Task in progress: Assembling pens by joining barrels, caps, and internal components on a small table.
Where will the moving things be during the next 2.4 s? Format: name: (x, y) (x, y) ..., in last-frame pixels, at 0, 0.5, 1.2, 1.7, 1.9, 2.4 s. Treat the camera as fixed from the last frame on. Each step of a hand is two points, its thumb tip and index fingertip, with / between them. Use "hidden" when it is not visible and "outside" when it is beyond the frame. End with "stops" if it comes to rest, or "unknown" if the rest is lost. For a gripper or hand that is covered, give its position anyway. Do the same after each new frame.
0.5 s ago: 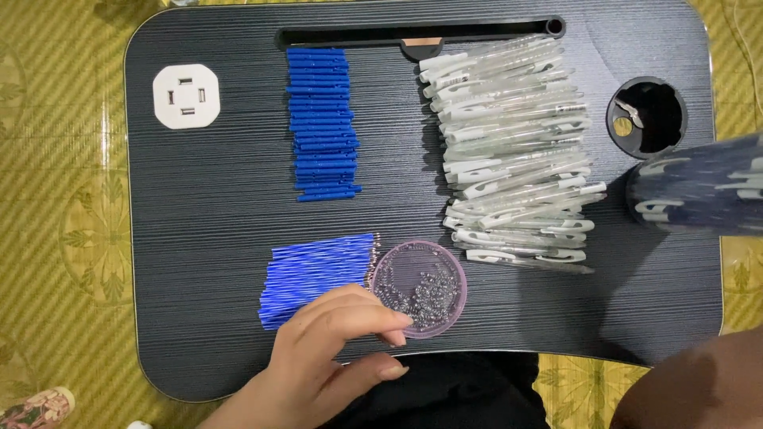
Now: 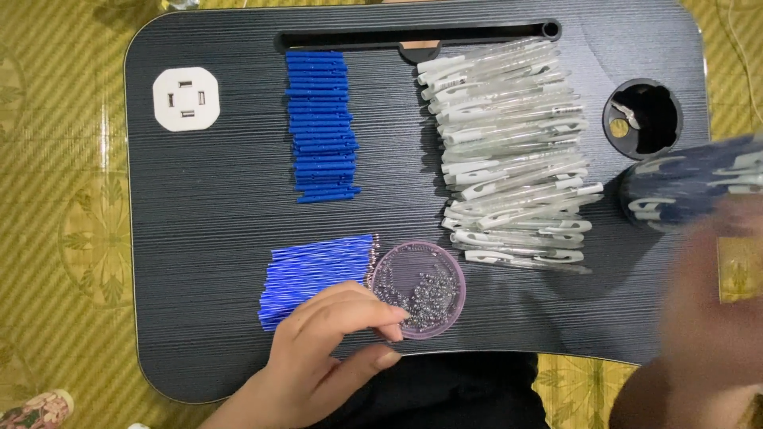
clear pen barrel with white clip: (515, 261) (506, 262) (463, 293) (469, 282) (470, 281) (475, 283)
left hand: (397, 345)/(402, 315) (377, 284)/(417, 272) (404, 300)/(398, 299) (411, 298)/(405, 278) (409, 290)/(404, 284) (426, 301)/(432, 282)
right hand: (721, 213)/(734, 207) (514, 278)/(519, 260) (478, 295)/(470, 277) (483, 290)/(475, 264) stops

